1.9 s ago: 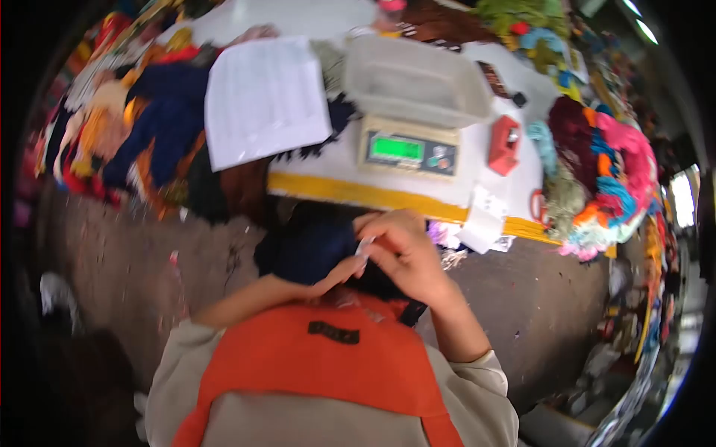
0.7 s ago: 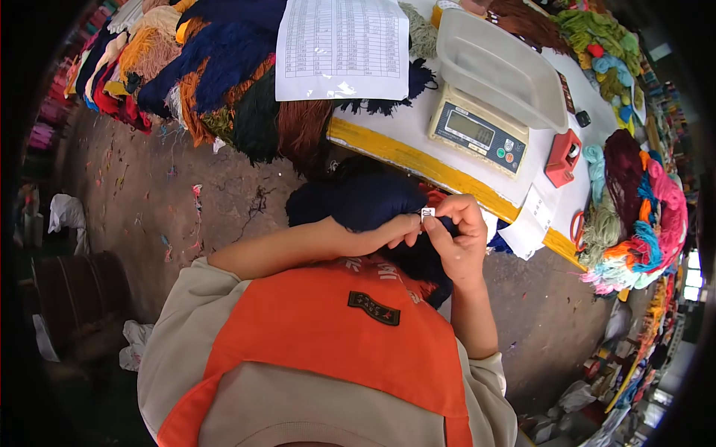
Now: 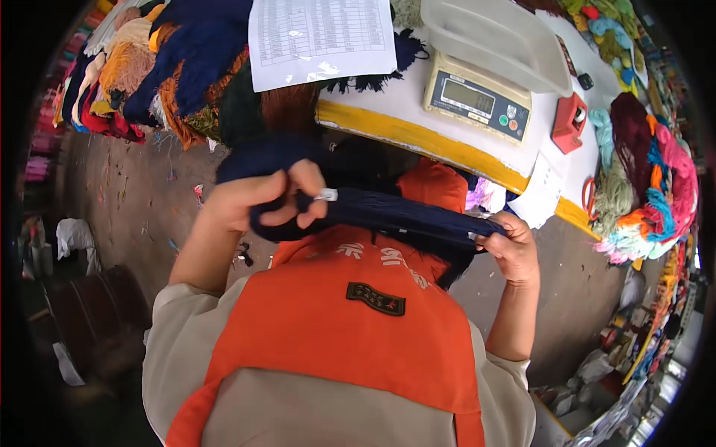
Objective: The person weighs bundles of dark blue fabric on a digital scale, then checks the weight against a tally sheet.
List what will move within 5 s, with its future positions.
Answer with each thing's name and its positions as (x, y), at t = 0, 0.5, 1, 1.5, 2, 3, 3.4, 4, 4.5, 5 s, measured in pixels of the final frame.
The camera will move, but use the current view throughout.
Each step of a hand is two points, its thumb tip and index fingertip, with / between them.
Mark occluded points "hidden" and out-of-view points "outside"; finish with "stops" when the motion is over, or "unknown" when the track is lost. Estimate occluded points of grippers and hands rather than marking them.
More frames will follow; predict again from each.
large navy yarn hank: (260, 165) (321, 186) (147, 158) (139, 161) (262, 128) (116, 149) (119, 172) (99, 173) (213, 190) (267, 210)
small navy yarn bundle: (397, 215) (401, 232) (337, 219) (379, 217) hidden hidden hidden hidden hidden hidden
small navy yarn bundle: hidden hidden hidden hidden (351, 158) (458, 198) (479, 205) (500, 38) outside (496, 43)
small white label sticker: (327, 194) (405, 230) (226, 197) hidden hidden hidden hidden hidden hidden hidden
left hand: (273, 175)/(313, 193) (364, 236)/(410, 166) (135, 196)/(174, 170) (139, 153)/(172, 112) (295, 150)/(360, 119) (60, 128)/(64, 126) (55, 165)/(64, 163) (100, 143)/(130, 151) (255, 192)/(264, 211) (332, 237)/(348, 232)
right hand: (488, 236)/(485, 232) (406, 256)/(407, 222) (547, 241)/(535, 231) (476, 247)/(483, 225) (353, 143)/(355, 142) (564, 218)/(558, 231) (574, 230)/(573, 234) unknown

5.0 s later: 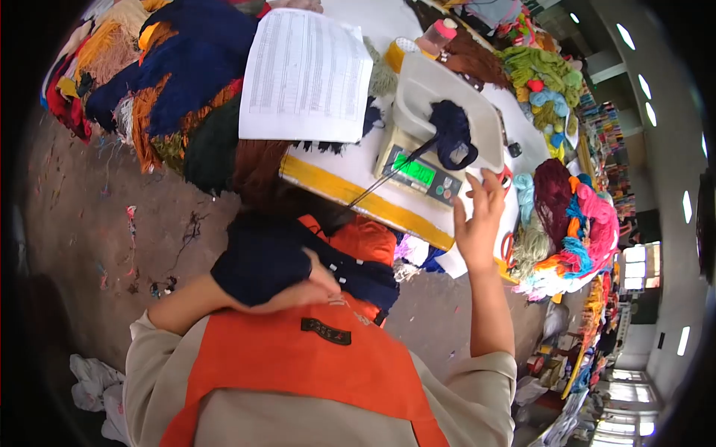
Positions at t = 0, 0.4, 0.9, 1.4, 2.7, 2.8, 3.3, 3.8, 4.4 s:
large navy yarn hank: (260, 263) (262, 218) (250, 225) (239, 238) (235, 232) (233, 230) (252, 226) (223, 228) (118, 234)
small navy yarn bundle: (452, 132) (452, 132) (456, 136) (440, 126) (538, 61) (504, 75) (450, 124) stops
left hand: (320, 291)/(332, 286) (330, 216)/(336, 216) (279, 242)/(304, 224) (253, 269)/(264, 268) (246, 236)/(256, 249) (246, 235)/(256, 249) (274, 222)/(281, 242) (193, 186)/(203, 194) (97, 275)/(155, 159)
right hand: (457, 199)/(471, 176) (466, 209)/(475, 192) (452, 190)/(463, 166) (469, 166)/(473, 153) unknown

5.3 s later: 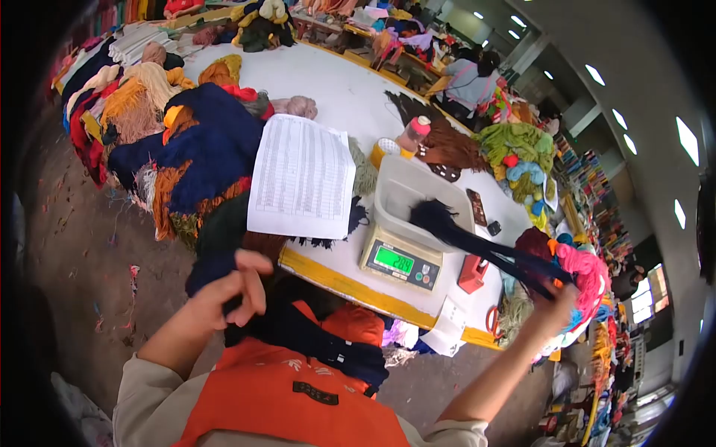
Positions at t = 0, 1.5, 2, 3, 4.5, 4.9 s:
large navy yarn hank: (215, 274) (295, 317) (294, 318) (314, 330) (296, 312) (299, 320)
small navy yarn bundle: (481, 246) (333, 352) (337, 358) (367, 365) (342, 353) (358, 344)
small white label sticker: hidden hidden hidden (372, 349) (350, 337) (353, 329)
left hand: (232, 277)/(264, 267) (345, 331)/(356, 325) (343, 337)/(353, 335) (369, 359)/(381, 337) (349, 339)/(335, 360) (352, 335)/(342, 338)
right hand: (559, 290)/(557, 287) (462, 315)/(465, 306) (469, 314)/(476, 308) (381, 342)/(381, 338) (349, 345)/(355, 340) (349, 338)/(358, 323)

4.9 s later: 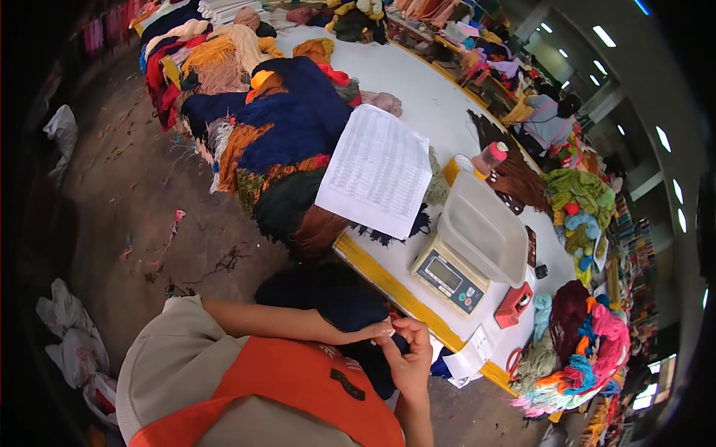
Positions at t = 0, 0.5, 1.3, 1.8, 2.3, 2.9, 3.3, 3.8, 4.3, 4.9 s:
large navy yarn hank: (341, 304) (314, 264) (339, 273) (365, 274) (369, 272) (212, 144) (172, 166) (273, 235) (316, 302) (332, 279)
small navy yarn bundle: (389, 344) (375, 332) hidden hidden hidden hidden hidden hidden hidden hidden
small navy yarn bundle: hidden hidden hidden hidden (406, 289) (387, 323) (395, 372) (530, 264) (502, 232) (483, 239)
small white label sticker: (390, 327) (344, 302) hidden hidden hidden hidden hidden hidden hidden hidden
left hand: (389, 333)/(377, 333) (351, 285)/(352, 301) (351, 361)/(423, 271) (395, 313)/(413, 293) (382, 295)/(399, 292) (191, 81)/(197, 84) (148, 87)/(152, 88) (311, 254)/(308, 271) (349, 336)/(340, 340) (370, 300)/(386, 293)
right hand: (383, 336)/(397, 324) (400, 363)/(403, 350) (373, 309)/(384, 287) (391, 302)/(394, 299) (398, 302)/(395, 298) (459, 367)/(454, 376) (469, 402)/(471, 395) (692, 249)/(686, 237) (551, 197)/(550, 194) (396, 310)/(401, 301)

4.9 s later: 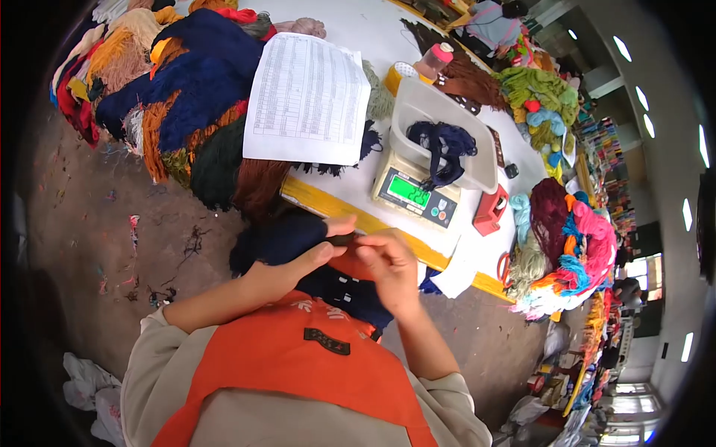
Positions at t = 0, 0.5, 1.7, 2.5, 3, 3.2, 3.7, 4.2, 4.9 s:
large navy yarn hank: (282, 239) (294, 245) (229, 254) (265, 262) (271, 272) (272, 271) (309, 274) (319, 276) (326, 273)
small navy yarn bundle: (444, 145) (444, 145) (444, 145) (444, 145) (444, 145) (447, 145) (392, 244) (363, 292) (371, 290)
left hand: (331, 250)/(347, 236) (342, 254)/(356, 233) (207, 281)/(206, 287) (279, 291)/(295, 291) (303, 298)/(308, 300) (304, 297)/(309, 301) (364, 300)/(384, 276) (359, 299)/(377, 283) (362, 296)/(379, 287)
right hand: (365, 249)/(368, 237) (335, 260)/(336, 255) (606, 70)/(587, 75) (452, 203)/(457, 184) (447, 196)/(451, 174) (440, 192)/(446, 179) (354, 300)/(364, 295) (471, 277)/(478, 279) (482, 266)/(489, 258)

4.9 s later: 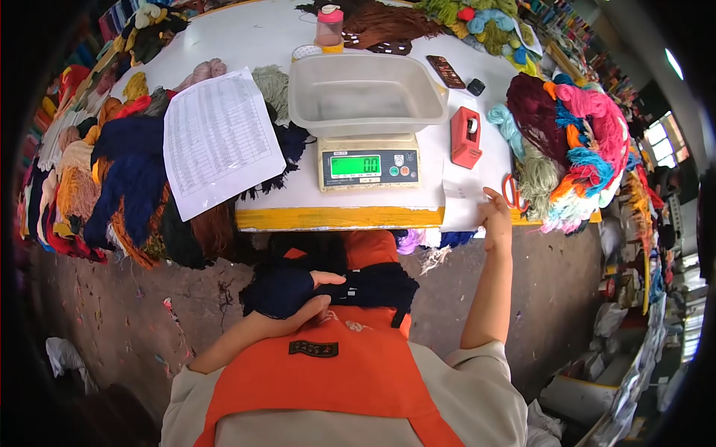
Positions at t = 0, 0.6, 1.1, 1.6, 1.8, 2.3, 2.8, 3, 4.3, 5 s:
large navy yarn hank: (280, 291) (277, 294) (280, 292) (273, 294) (287, 295) (265, 294) (262, 292) (255, 296) (149, 287) (238, 256)
small navy yarn bundle: (327, 291) (325, 298) (337, 290) (328, 295) (334, 295) (331, 289) (326, 292) (324, 292) (300, 289) hidden
small white label sticker: hidden (478, 200) (358, 278) (311, 281) (319, 281) (313, 298) (304, 285) (299, 284) hidden hidden
left hand: (326, 298)/(342, 282) (327, 303)/(342, 289) (329, 305)/(333, 267) (310, 296)/(308, 249) (333, 286)/(346, 267) (312, 301)/(310, 303) (304, 300)/(310, 309) (294, 298)/(303, 300) (164, 282)/(174, 275) (273, 268)/(272, 257)
right hand: (479, 202)/(484, 190) (476, 205)/(481, 197) (366, 270)/(364, 264) (316, 280)/(310, 267) (317, 279)/(309, 267) (318, 295)/(311, 283) (309, 289)/(315, 280) (307, 289)/(310, 277) (379, 286)/(378, 268) (281, 265)/(286, 262)

